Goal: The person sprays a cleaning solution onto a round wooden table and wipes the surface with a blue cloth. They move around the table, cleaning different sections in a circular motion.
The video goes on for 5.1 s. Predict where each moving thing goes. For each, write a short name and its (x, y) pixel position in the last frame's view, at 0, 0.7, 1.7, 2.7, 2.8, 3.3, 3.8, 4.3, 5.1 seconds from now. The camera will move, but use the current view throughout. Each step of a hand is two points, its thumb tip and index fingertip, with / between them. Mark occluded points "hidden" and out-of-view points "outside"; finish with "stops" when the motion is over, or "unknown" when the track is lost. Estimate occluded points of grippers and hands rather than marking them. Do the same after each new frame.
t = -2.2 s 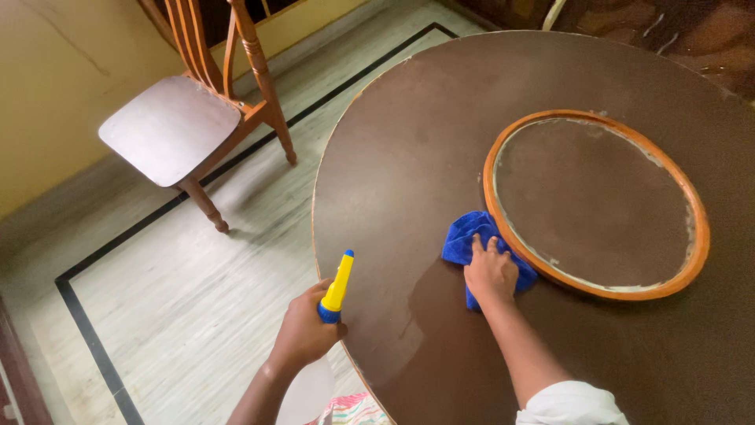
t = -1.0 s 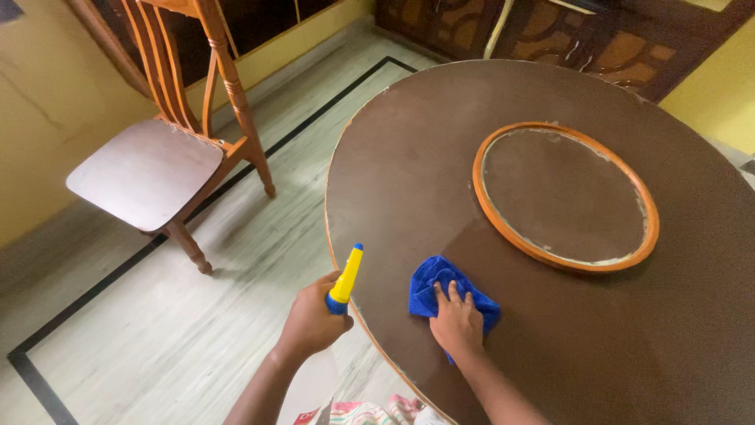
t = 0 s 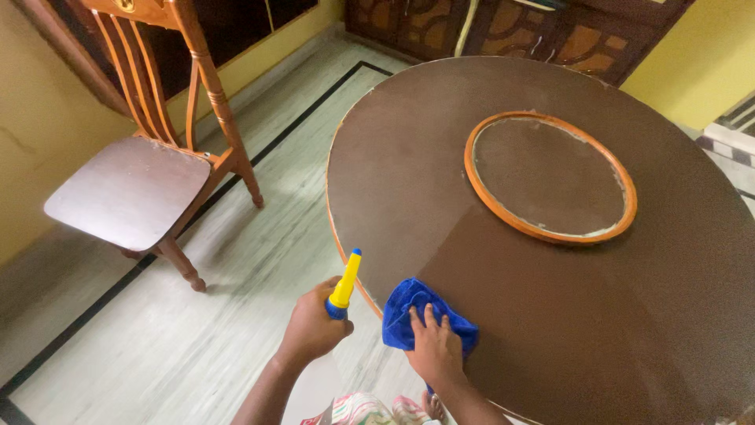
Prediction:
blue cloth: (422, 315) (399, 337) (429, 278) (452, 236) (455, 232) (463, 218) (462, 219) (446, 230) (407, 259)
spray bottle with yellow and blue nozzle: (337, 307) (317, 318) (312, 285) (327, 268) (325, 269) (322, 268) (321, 272) (326, 272) (321, 280)
left hand: (346, 326)/(346, 291) (324, 339)/(327, 297) (319, 303)/(321, 266) (336, 283)/(333, 253) (335, 284)/(332, 250) (333, 283)/(330, 254) (330, 285)/(327, 256) (334, 286)/(331, 269) (328, 296)/(328, 272)
right hand: (406, 345)/(414, 306) (405, 355)/(393, 328) (438, 293)/(426, 268) (453, 248)/(450, 228) (456, 243)/(453, 223) (461, 232)/(461, 209) (450, 233)/(457, 211) (429, 241)/(437, 223) (389, 274)/(397, 252)

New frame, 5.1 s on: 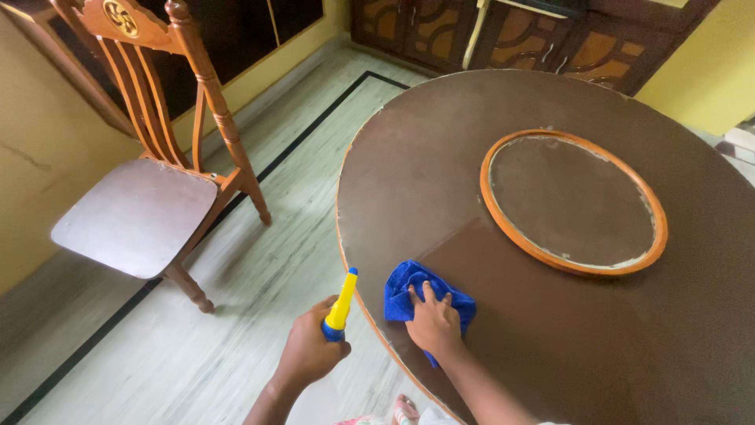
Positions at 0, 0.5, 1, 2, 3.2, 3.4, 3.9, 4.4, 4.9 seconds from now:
blue cloth: (423, 294) (406, 308) (383, 325) (455, 234) (475, 214) (475, 215) (460, 225) (440, 241) (419, 250)
spray bottle with yellow and blue nozzle: (334, 328) (322, 338) (295, 345) (287, 290) (320, 244) (314, 238) (326, 216) (338, 208) (330, 207)
left hand: (343, 347)/(342, 319) (330, 357)/(327, 340) (304, 364)/(301, 340) (296, 307)/(293, 289) (330, 256)/(330, 222) (323, 249)/(326, 218) (326, 227)/(330, 214) (337, 217)/(346, 205) (326, 218)/(333, 210)
right hand: (404, 311)/(412, 286) (387, 337)/(395, 301) (385, 334)/(375, 316) (463, 240)/(459, 221) (464, 226)/(474, 204) (461, 225)/(473, 205) (448, 235)/(455, 216) (424, 258)/(433, 230) (401, 271)/(413, 240)

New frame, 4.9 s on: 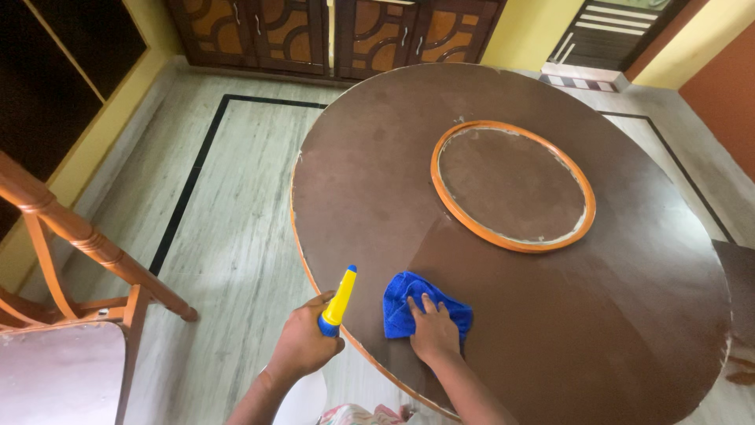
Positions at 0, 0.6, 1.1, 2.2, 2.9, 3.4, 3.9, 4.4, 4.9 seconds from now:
blue cloth: (422, 306) (421, 317) (409, 337) (387, 371) (387, 288) (401, 284) (408, 268) (422, 233) (429, 219)
spray bottle with yellow and blue nozzle: (329, 322) (331, 342) (329, 380) (321, 378) (281, 335) (253, 315) (261, 308) (264, 274) (273, 256)
left hand: (333, 340)/(332, 324) (334, 361)/(336, 332) (339, 403)/(335, 386) (339, 403)/(326, 348) (298, 357)/(291, 313) (266, 335)/(264, 291) (271, 326)/(272, 284) (282, 287)/(276, 254) (291, 269)/(284, 236)
right hand: (415, 336)/(410, 297) (412, 347)/(408, 306) (402, 362)/(396, 326) (391, 377)/(376, 362) (406, 295)/(388, 274) (387, 308)/(395, 275) (396, 282)/(404, 257) (409, 244)/(418, 224) (415, 228)/(427, 210)

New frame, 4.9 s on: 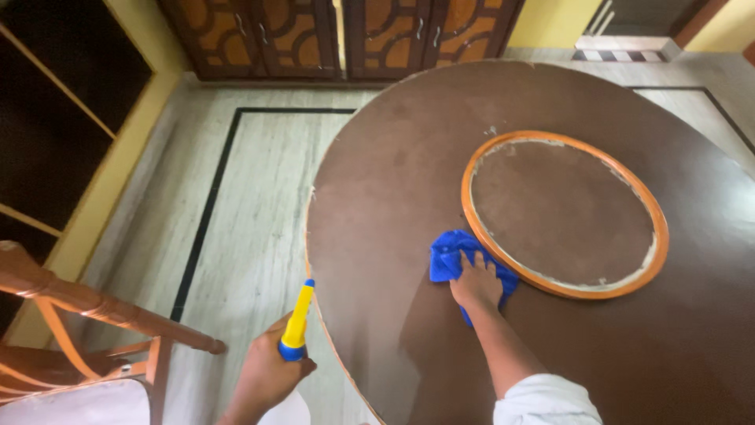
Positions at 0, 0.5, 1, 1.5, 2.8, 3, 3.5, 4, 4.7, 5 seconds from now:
blue cloth: (467, 261) (473, 261) (466, 285) (446, 313) (402, 375) (400, 380) (392, 386) (362, 394) (370, 351) (368, 341)
spray bottle with yellow and blue nozzle: (291, 347) (301, 338) (278, 334) (265, 340) (243, 361) (240, 363) (235, 363) (237, 359) (235, 349) (238, 337)
left hand: (313, 363)/(303, 318) (323, 355)/(315, 308) (293, 354)/(295, 317) (275, 361)/(284, 315) (251, 387)/(268, 335) (247, 390)/(265, 337) (243, 389)/(258, 344) (245, 388)/(263, 334) (243, 376)/(260, 325) (246, 362)/(262, 310)
right hand: (452, 273)/(464, 249) (454, 275)/(468, 249) (448, 305)/(459, 272) (427, 336)/(440, 300) (370, 396)/(398, 358) (380, 405)/(394, 362) (390, 407)/(388, 368) (363, 417)/(364, 380) (348, 364)/(380, 336) (349, 366)/(362, 332)

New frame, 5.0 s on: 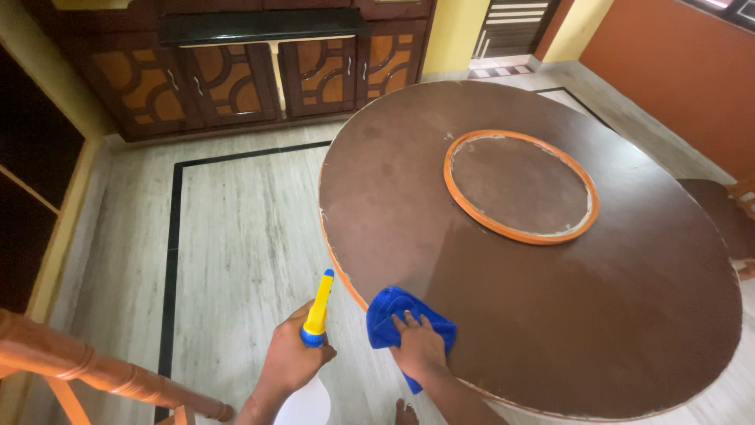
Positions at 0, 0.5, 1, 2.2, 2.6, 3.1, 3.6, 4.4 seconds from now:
blue cloth: (405, 321) (404, 310) (414, 288) (447, 236) (454, 226) (453, 225) (443, 232) (415, 258)
spray bottle with yellow and blue nozzle: (313, 334) (327, 311) (330, 300) (344, 281) (344, 276) (348, 275) (346, 280) (328, 296)
left hand: (329, 351)/(325, 306) (342, 326)/(337, 285) (346, 313)/(337, 273) (359, 292)/(349, 257) (360, 286)/(348, 254) (362, 283)/(349, 252) (361, 291)/(349, 255) (344, 308)/(332, 270)
right hand: (396, 349)/(396, 316) (396, 337)/(394, 303) (411, 312)/(404, 282) (444, 255)/(438, 229) (451, 243)/(446, 219) (445, 240)/(445, 218) (433, 247)/(433, 226) (406, 276)/(404, 253)

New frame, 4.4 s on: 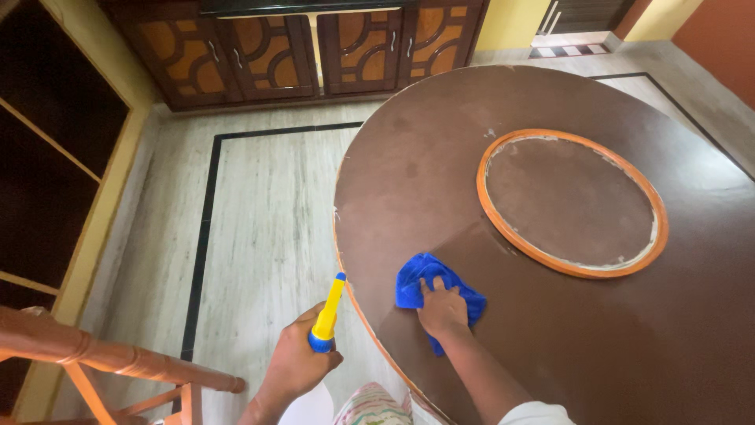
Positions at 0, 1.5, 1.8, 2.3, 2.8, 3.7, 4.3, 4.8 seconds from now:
blue cloth: (434, 287) (396, 336) (373, 329) (392, 315) (396, 305) (447, 262) (477, 257) (476, 258)
spray bottle with yellow and blue nozzle: (321, 339) (280, 372) (283, 365) (282, 346) (293, 325) (351, 285) (394, 229) (394, 201)
left hand: (336, 356)/(331, 306) (291, 392)/(294, 329) (294, 387)/(299, 327) (294, 366)/(298, 310) (305, 342)/(304, 291) (354, 295)/(357, 276) (390, 238)/(396, 221) (394, 211)/(401, 192)
right hand: (421, 306)/(422, 279) (396, 348)/(391, 326) (392, 344)/(383, 318) (385, 341)/(388, 305) (378, 334)/(388, 297) (445, 276)/(442, 252) (473, 270)/(473, 247) (471, 270)/(471, 248)

